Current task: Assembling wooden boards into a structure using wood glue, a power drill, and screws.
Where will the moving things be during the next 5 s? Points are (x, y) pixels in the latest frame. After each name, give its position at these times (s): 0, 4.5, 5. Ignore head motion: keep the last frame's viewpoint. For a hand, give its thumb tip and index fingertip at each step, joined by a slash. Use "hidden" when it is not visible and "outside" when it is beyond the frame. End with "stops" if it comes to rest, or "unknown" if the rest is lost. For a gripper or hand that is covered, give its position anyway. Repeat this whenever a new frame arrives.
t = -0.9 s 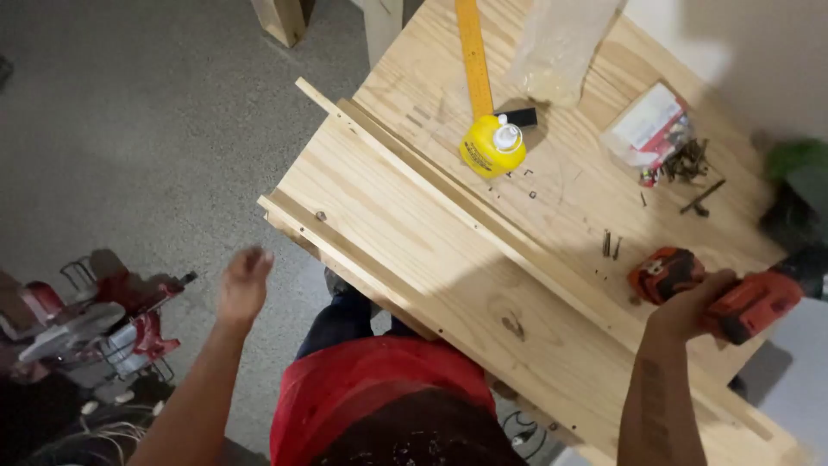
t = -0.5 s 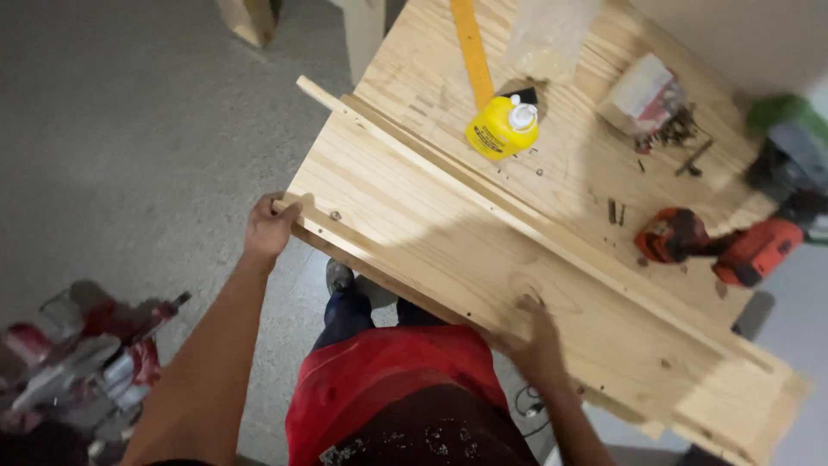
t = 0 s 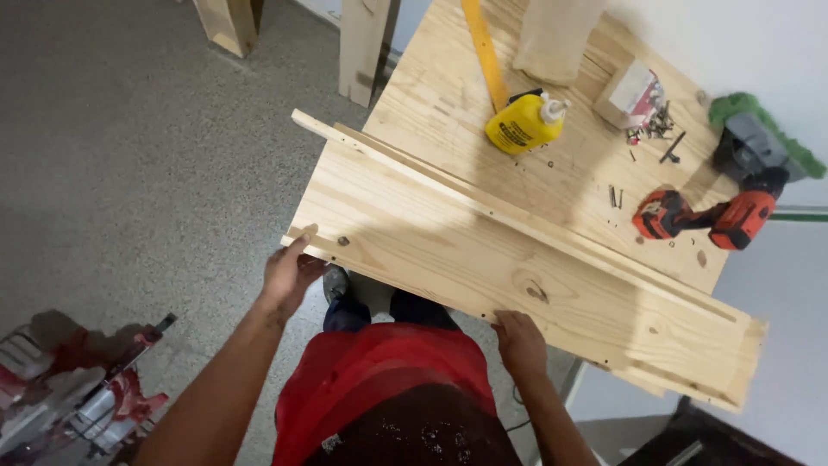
long thin wooden strip: (517, 221) (457, 192) (452, 209)
right hand: (492, 325)/(496, 314) (626, 268)/(636, 252) (616, 247)/(619, 232)

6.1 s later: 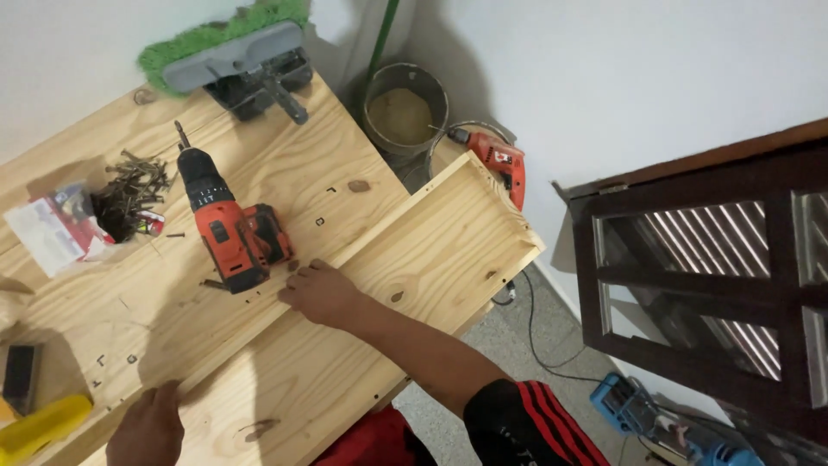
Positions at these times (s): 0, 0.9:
right hand: (295, 300)/(289, 299) (306, 318)/(294, 300)

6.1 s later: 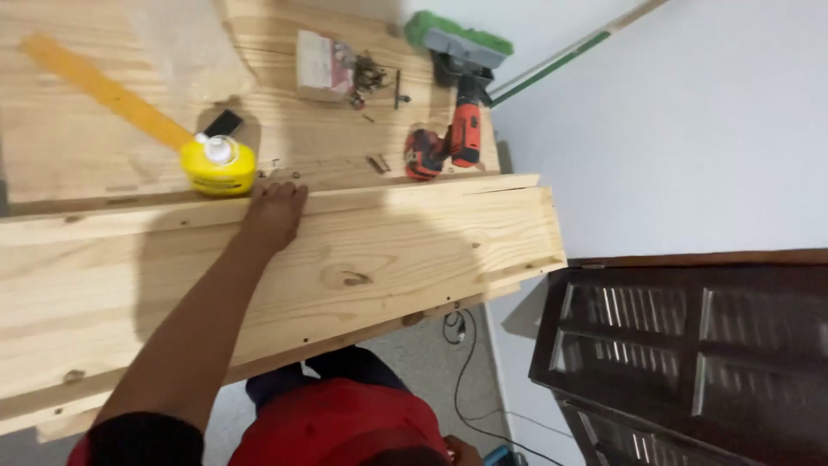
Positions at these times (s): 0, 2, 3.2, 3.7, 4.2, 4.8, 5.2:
long thin wooden strip: (239, 211) (682, 99) (450, 185) (440, 185) (429, 196) (430, 199) (444, 193)
left hand: (292, 213)/(301, 191) (722, 409)/(719, 338) unknown
right hand: (443, 453)/(436, 452) (493, 329)/(493, 307) (497, 195)/(502, 189) (497, 192)/(503, 188) (517, 183)/(517, 185) (508, 196)/(509, 195) (523, 196)/(538, 190)

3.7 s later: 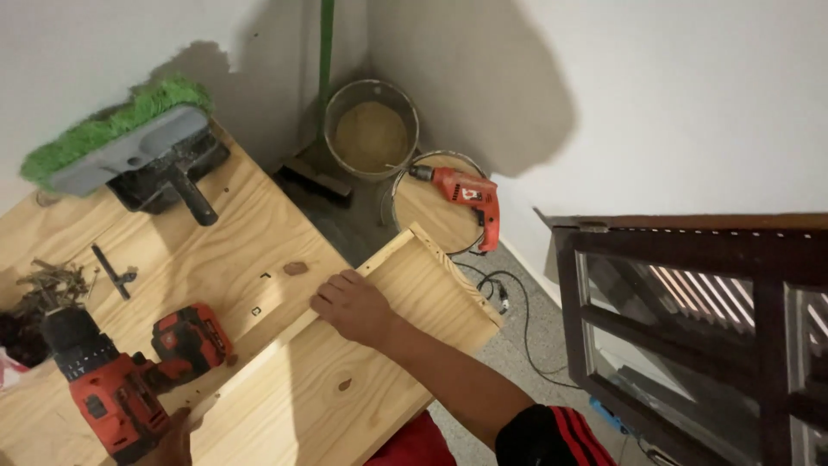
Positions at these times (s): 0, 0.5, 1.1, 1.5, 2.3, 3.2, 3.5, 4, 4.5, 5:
long thin wooden strip: (201, 409) (208, 416) (208, 423) (209, 419) (208, 425) (242, 384) (258, 398) (269, 393) (254, 402) (228, 412)
left hand: (188, 405)/(182, 388) (195, 433)/(194, 420) (203, 441)/(203, 418) (213, 435)/(205, 421) (218, 424)/(200, 422) (295, 331)/(292, 323) (303, 346)/(304, 338) (306, 356)/(310, 337) (309, 355)/(309, 336) (294, 343)/(292, 332)
right hand: (315, 316)/(321, 303) (323, 303)/(325, 304) (324, 324)/(335, 307) (353, 299)/(374, 269) (298, 363)/(308, 325) (301, 340)/(302, 317) (305, 324)/(306, 316) (307, 326)/(308, 323) (302, 330)/(302, 326) (306, 330)/(307, 322)

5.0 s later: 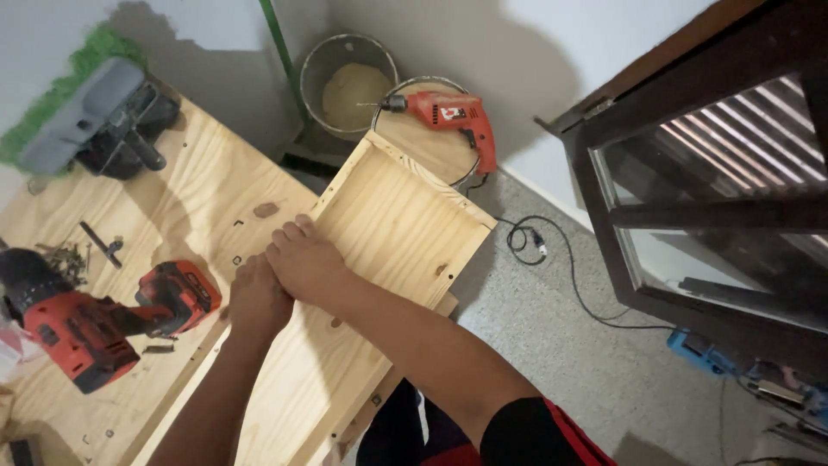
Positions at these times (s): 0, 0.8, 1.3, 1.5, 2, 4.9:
long thin wooden strip: (213, 352) (228, 360) (224, 352) (227, 351) (236, 339) (174, 401)
left hand: (281, 286)/(277, 275) (285, 283)/(276, 273) (284, 279)/(276, 271) (285, 282)/(278, 273) (286, 275)/(278, 269) outside
right hand: (276, 260)/(281, 255) (276, 260)/(280, 253) (275, 258)/(279, 253) (275, 259)/(279, 253) (304, 331)/(268, 300) (519, 400)/(513, 386)

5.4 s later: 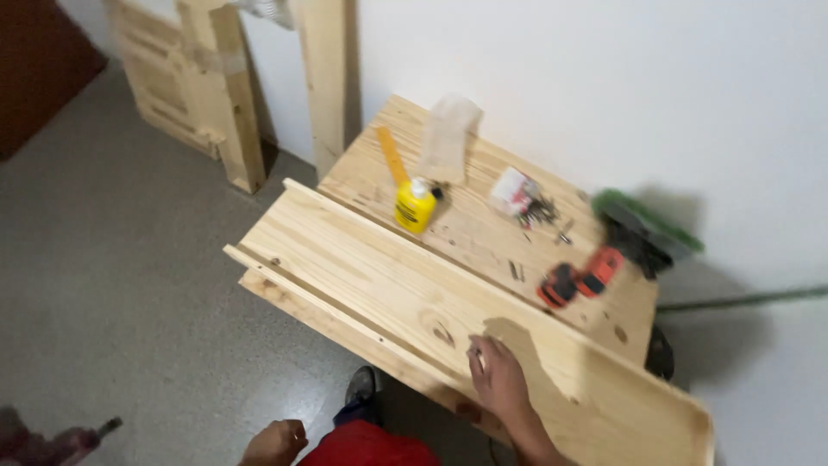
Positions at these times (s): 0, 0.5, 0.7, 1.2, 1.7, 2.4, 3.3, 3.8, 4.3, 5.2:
long thin wooden strip: (479, 287) (459, 275) (404, 255) outside (593, 292) (502, 307) (567, 319) (574, 324) (556, 310) (562, 318)
left hand: (304, 439)/(302, 443) (329, 342)/(326, 350) (377, 271)/(358, 252) outside (561, 292)/(600, 276) (475, 304)/(483, 296) (529, 318)/(527, 312) (519, 316)/(513, 314) (509, 316)/(513, 313) (607, 379)/(606, 370)
right hand: (471, 353)/(469, 340) (460, 279)/(469, 283) (428, 277)/(432, 261) (497, 164)/(518, 149) (637, 429)/(668, 424) (632, 382)/(632, 375) (685, 388)/(680, 386) (695, 386)/(687, 388) (683, 384)/(678, 388) (685, 382)/(699, 376)

